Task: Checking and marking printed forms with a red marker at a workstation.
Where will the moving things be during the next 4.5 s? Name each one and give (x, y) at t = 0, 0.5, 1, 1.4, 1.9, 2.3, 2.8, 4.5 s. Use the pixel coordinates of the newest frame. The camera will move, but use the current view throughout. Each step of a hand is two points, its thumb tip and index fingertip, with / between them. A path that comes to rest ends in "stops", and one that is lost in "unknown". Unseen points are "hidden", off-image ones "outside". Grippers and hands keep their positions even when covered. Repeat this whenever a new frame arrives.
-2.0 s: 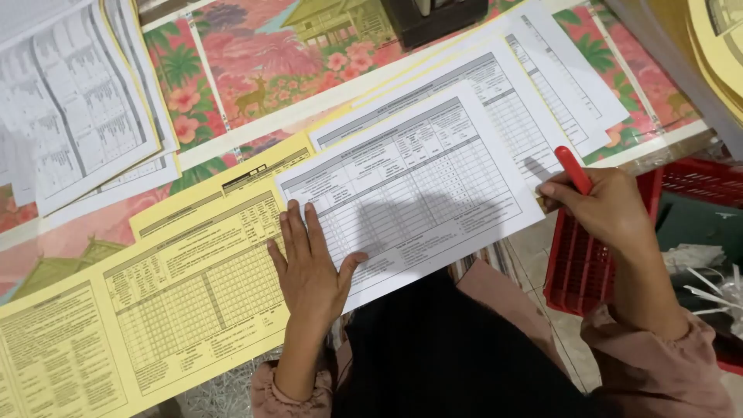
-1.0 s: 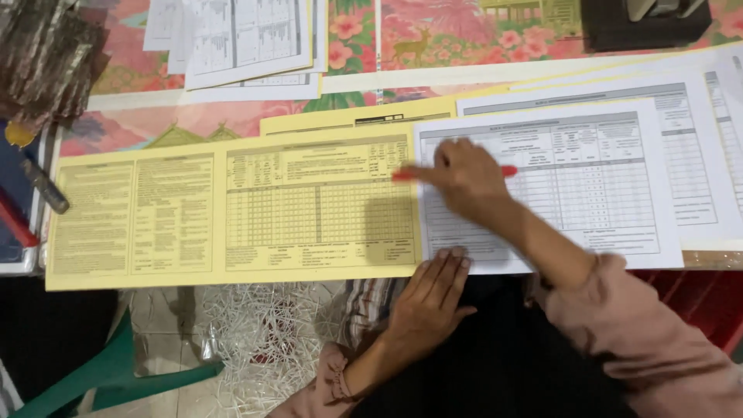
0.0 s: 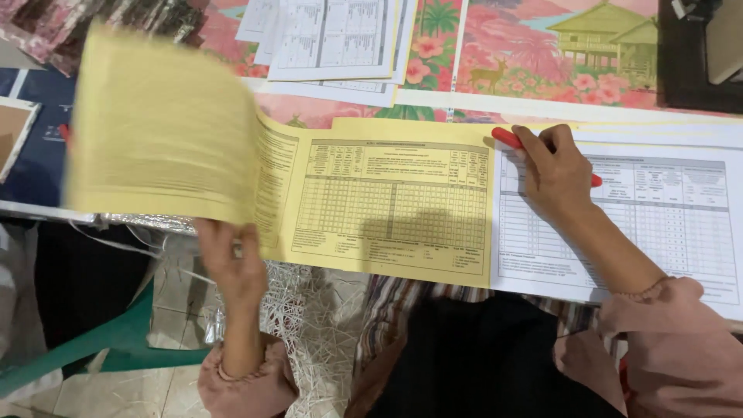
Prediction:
red marker: (546, 158) (503, 196) (504, 210) (505, 209) (504, 209) (505, 209) (503, 208) (399, 72)
yellow and white form booklet: (476, 211) (490, 211) (497, 210) (496, 208) (495, 209) (495, 208) (494, 211) (452, 204)
left hand: (252, 226)/(253, 230) (347, 256)/(377, 242) (384, 273)/(395, 240) (366, 225)/(348, 179) (365, 226)/(348, 180) (366, 228)/(349, 182) (357, 255)/(337, 210) (312, 258)/(312, 240)
right hand: (520, 147)/(515, 134) (480, 203)/(491, 210) (469, 218)/(479, 185) (466, 215)/(477, 183) (466, 216)/(478, 183) (466, 218)/(479, 183) (468, 219)/(477, 184) (384, 78)/(376, 50)

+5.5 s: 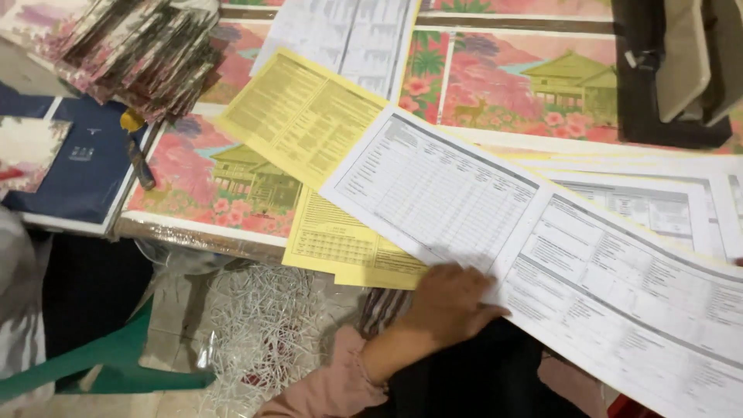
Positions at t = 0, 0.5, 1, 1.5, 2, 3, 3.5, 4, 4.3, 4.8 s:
red marker: hidden hidden outside (638, 283) (707, 278) (739, 263) outside (683, 234) (499, 242) (517, 195)
yellow and white form booklet: (482, 218) (495, 233) (452, 240) (441, 233) (454, 226) (490, 235) (498, 230) (466, 236) (470, 231) (461, 227)
left hand: (490, 301)/(486, 272) (371, 201)/(337, 174) (289, 238)/(285, 236) (569, 301)/(569, 315) (346, 220)/(288, 185) (514, 279)/(514, 218) (519, 283)/(516, 221) (517, 321)/(509, 250) (518, 326)/(529, 308) (251, 272)/(280, 293)

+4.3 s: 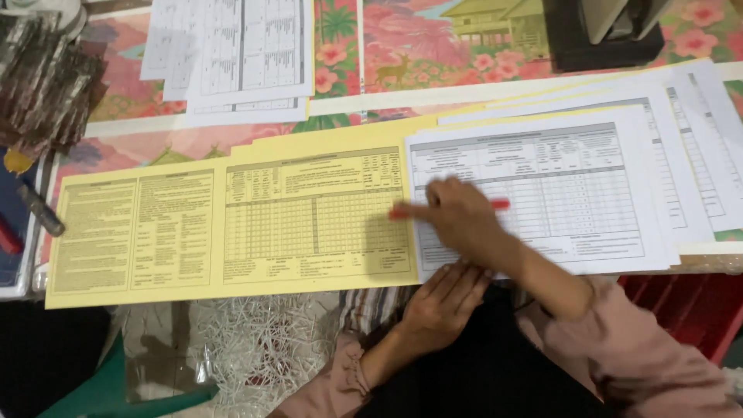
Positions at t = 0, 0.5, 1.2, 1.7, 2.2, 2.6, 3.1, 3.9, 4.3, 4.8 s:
red marker: (450, 209) (460, 155) (454, 186) (447, 190) (445, 195) (445, 195) (445, 196) (438, 198) (360, 207) (267, 161)
yellow and white form booklet: (406, 212) (416, 208) (429, 201) (436, 201) (436, 200) (438, 200) (438, 201) (436, 199) (424, 212) (399, 216)
left hand: (479, 297)/(487, 276) (196, 297)/(235, 310) (326, 270)/(338, 248) (315, 238)/(287, 192) (321, 242)/(295, 195) (323, 243)/(296, 196) (322, 243)/(295, 196) (328, 251)/(298, 204) (308, 287)/(310, 264) (295, 282)/(295, 266)
right hand: (409, 209)/(410, 206) (434, 151)/(412, 142) (429, 177)/(430, 195) (434, 208)/(440, 212) (435, 210)/(442, 213) (439, 208)/(442, 213) (440, 208)/(442, 211) (427, 207)/(426, 188) (316, 211)/(333, 210) (241, 173)/(229, 165)

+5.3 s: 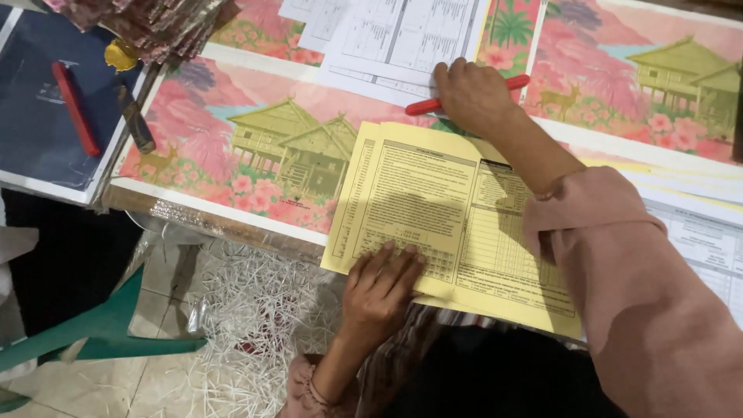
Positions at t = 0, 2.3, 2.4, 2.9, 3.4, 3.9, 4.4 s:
red marker: (467, 95) hidden outside outside outside outside outside
yellow and white form booklet: (586, 255) (540, 173) (540, 173) hidden hidden hidden hidden
yellow and white form booklet: (401, 41) (591, 285) (618, 291) (599, 270) (583, 265) (578, 269) (560, 262)
left hand: (426, 286)/(422, 256) (587, 303)/(560, 250) (721, 358)/(694, 293) (637, 304)/(647, 243) (633, 323)/(618, 235) (631, 336)/(604, 237) (628, 335)/(598, 237)

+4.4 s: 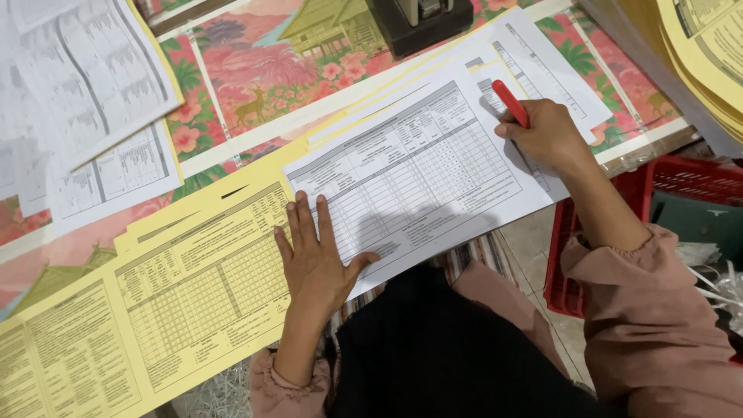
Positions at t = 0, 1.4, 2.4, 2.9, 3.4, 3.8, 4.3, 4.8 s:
red marker: (517, 110) (354, 239) (315, 230) (324, 218) (323, 224) (323, 225) (322, 224) (227, 282)
yellow and white form booklet: (302, 242) (290, 252) (281, 249) (289, 240) (294, 237) (295, 238) (297, 238) (271, 261)
left hand: (381, 255)/(320, 199) (322, 300)/(298, 284) (233, 349)/(234, 336) (206, 338)/(152, 306) (220, 338)/(167, 304) (221, 336)/(169, 303) (224, 344)/(179, 309) (238, 353)/(220, 338)
right hand: (500, 131)/(503, 131) (324, 247)/(338, 239) (298, 253)/(304, 247) (317, 232)/(322, 232) (319, 236)/(322, 232) (317, 235)/(320, 232) (318, 235)/(320, 229) (202, 304)/(208, 293)

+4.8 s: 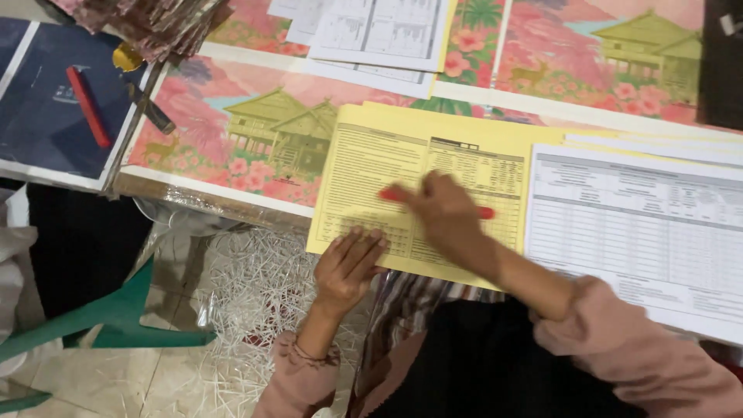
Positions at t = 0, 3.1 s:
red marker: (437, 204) outside
yellow and white form booklet: (526, 218) (588, 141)
yellow and white form booklet: (383, 29) (536, 239)
left hand: (392, 266)/(387, 243) (420, 234)/(398, 160)
right hand: (406, 207)/(409, 201) outside

